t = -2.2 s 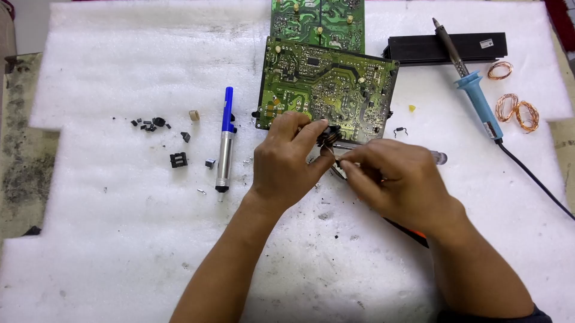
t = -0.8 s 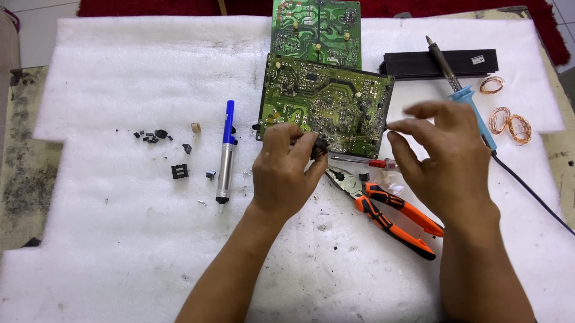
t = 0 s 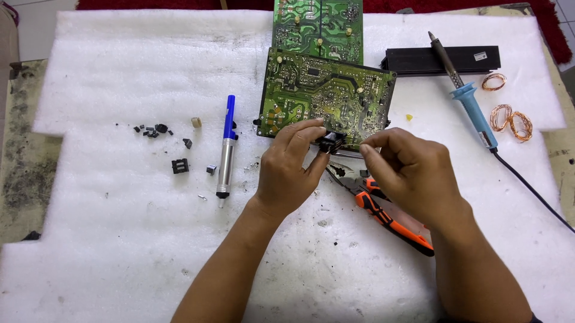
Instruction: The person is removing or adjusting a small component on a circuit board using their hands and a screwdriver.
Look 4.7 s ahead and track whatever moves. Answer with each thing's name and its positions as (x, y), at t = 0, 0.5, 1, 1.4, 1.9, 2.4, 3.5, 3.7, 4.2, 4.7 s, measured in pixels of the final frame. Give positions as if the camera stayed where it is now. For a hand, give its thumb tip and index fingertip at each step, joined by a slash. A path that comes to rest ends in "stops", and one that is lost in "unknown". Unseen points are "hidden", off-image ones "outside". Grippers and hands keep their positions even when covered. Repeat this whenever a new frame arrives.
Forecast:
long thin copper wire strand: (356, 147) (347, 156) (328, 178) (376, 148) (354, 145) (344, 158) (352, 149) (351, 154) (447, 231) (445, 184)
left hand: (329, 146)/(325, 131) (333, 147)/(333, 131) (326, 143)/(328, 130) (337, 151)/(331, 127) (344, 159)/(332, 130) (337, 145)/(341, 134) (346, 156)/(337, 138) (341, 154)/(336, 136) (331, 144)/(326, 129) (336, 153)/(334, 134)
right hand: (368, 152)/(366, 150) (351, 161)/(350, 159) (332, 188)/(329, 191) (385, 153)/(386, 149) (361, 151)/(358, 147) (350, 159)/(349, 164) (358, 152)/(361, 156) (356, 157)/(360, 159) (332, 184)/(328, 181) (354, 155)/(354, 143)

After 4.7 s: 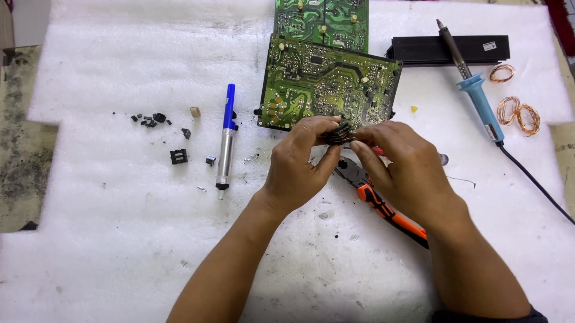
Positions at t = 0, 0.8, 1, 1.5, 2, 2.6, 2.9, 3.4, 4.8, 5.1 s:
small black transformer bobbin: (337, 135) (336, 138) (330, 134) (337, 137) (327, 137) (330, 133) (333, 128) (321, 128) (330, 133) (331, 137)
long thin copper wire strand: (449, 178) (372, 137) (354, 160) (391, 124) (371, 142) (462, 222) (364, 141) (371, 144) (479, 205) (482, 206)
left hand: (338, 145)/(335, 125) (348, 148)/(342, 120) (331, 141)/(326, 121) (344, 146)/(341, 121) (328, 147)/(328, 127) (326, 140)/(326, 121) (334, 138)/(335, 115) (323, 137)/(317, 117) (330, 140)/(328, 118) (331, 142)/(330, 121)
right hand: (356, 147)/(356, 135) (379, 142)/(382, 146) (361, 167)/(360, 162) (404, 124)/(405, 123) (402, 133)/(398, 114) (345, 164)/(345, 163) (375, 148)/(373, 143) (382, 146)/(374, 143) (359, 160)/(351, 153) (372, 146)/(372, 136)

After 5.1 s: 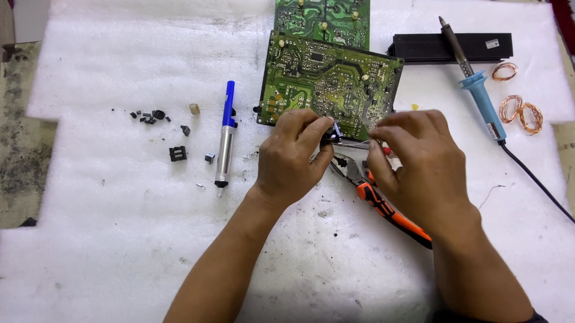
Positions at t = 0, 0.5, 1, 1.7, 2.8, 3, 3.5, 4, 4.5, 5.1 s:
small black transformer bobbin: (330, 134) (336, 132) (334, 133) (331, 134) (322, 132) (319, 125) (316, 112) (328, 125) (304, 122) (309, 108)
long thin copper wire strand: (482, 204) (469, 216) (457, 213) (486, 195) (468, 205) (466, 205) (363, 118) (427, 128) (408, 140) (427, 127)
left hand: (330, 139)/(329, 118) (340, 141)/(333, 119) (335, 139)/(328, 120) (335, 143)/(326, 127) (315, 125)/(322, 123) (312, 115)/(316, 112) (306, 116)/(315, 110) (322, 129)/(333, 106) (296, 109)/(292, 99) (306, 114)/(309, 113)
right hand: (371, 143)/(370, 133) (354, 135)/(361, 117) (335, 171)/(342, 170) (370, 153)/(372, 145) (340, 154)/(339, 147) (339, 152)/(340, 149) (369, 119)/(367, 113) (339, 143)/(342, 121) (331, 163)/(336, 162) (359, 156)/(353, 147)

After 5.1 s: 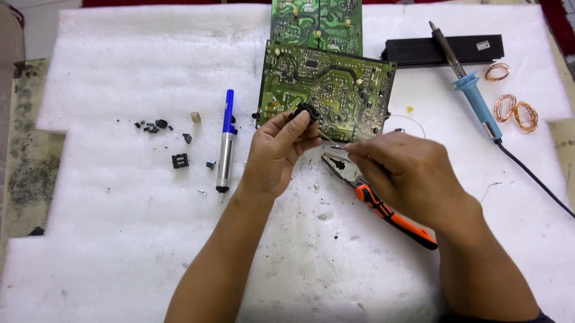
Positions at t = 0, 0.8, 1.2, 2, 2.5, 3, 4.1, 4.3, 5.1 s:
small black transformer bobbin: (306, 114) (277, 104) (322, 130) (325, 145) (324, 143) (297, 112) (317, 133) (313, 126) (324, 150)
long thin copper wire strand: (420, 128) (398, 133) (438, 97) (477, 198) (366, 129) (354, 133) (452, 122) (449, 119) (453, 117)
left hand: (304, 120)/(307, 119) (267, 101)/(267, 100) (322, 141)/(325, 119) (336, 158)/(342, 140) (322, 156)/(329, 114) (291, 113)/(288, 104) (321, 138)/(323, 122) (303, 123)/(306, 116) (322, 149)/(333, 134)
right hand: (355, 158)/(350, 150) (411, 140)/(413, 135) (337, 154)/(337, 123) (360, 140)/(356, 131) (373, 129)/(372, 121) (365, 142)/(361, 132) (340, 152)/(348, 116) (331, 155)/(328, 151) (364, 128)/(361, 123)

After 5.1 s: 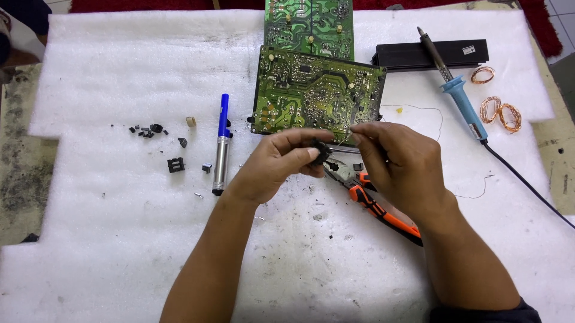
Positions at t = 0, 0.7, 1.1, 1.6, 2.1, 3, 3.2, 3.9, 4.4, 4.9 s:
small black transformer bobbin: (319, 153) (316, 139) (320, 150) (317, 145) (304, 132) (316, 138) (321, 142) (320, 152) (305, 130) (318, 151)
long thin copper wire strand: (441, 121) (457, 126) (422, 123) (419, 124) (417, 122) (433, 122) (432, 122) (435, 122) (427, 123) (434, 118)
left hand: (317, 152)/(327, 137) (310, 137)/(316, 116) (317, 146)/(316, 133) (311, 132)/(318, 122) (298, 127)/(300, 125) (311, 138)/(311, 121) (319, 143)/(322, 124) (321, 147)/(318, 127) (294, 124)/(298, 119) (317, 155)/(321, 140)
right hand: (358, 132)/(354, 126) (325, 152)/(329, 124) (332, 154)/(333, 148) (333, 150)/(328, 136) (328, 155)/(325, 150) (325, 162)/(328, 140) (330, 155)/(331, 133) (341, 148)/(339, 125) (338, 160)/(329, 133) (334, 150)/(329, 124)

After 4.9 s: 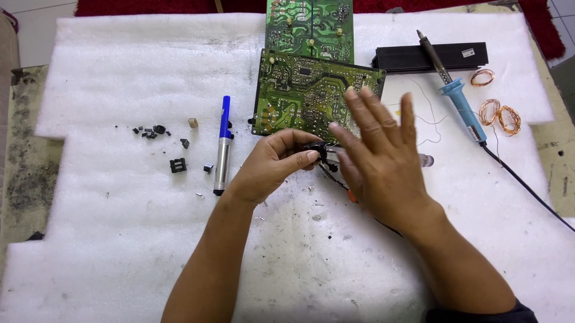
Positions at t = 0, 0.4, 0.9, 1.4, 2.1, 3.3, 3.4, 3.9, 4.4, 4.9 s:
small black transformer bobbin: (317, 152) (318, 137) (312, 172) (303, 173) (302, 179) (299, 167) (297, 164) (307, 163) (315, 135) (312, 153)
long thin copper wire strand: (431, 119) (428, 124) (429, 126) (432, 124) (433, 126) (441, 127) (442, 126) (442, 124) (445, 124) (446, 120)
left hand: (315, 156)/(320, 141) (311, 134)/(320, 124) (313, 170)/(317, 161) (301, 176)/(299, 153) (299, 180)/(304, 157) (292, 168)/(295, 155) (291, 164)/(291, 153) (307, 160)/(311, 150) (310, 134)/(314, 123) (307, 148)/(312, 137)
right hand: (333, 151)/(327, 125) (331, 148)/(329, 129) (324, 173)/(318, 160) (327, 171)/(321, 162) (334, 166)/(328, 160) (319, 177)/(316, 170) (315, 179)/(315, 171) (335, 167)/(329, 144) (331, 141)/(332, 130) (340, 151)/(337, 145)

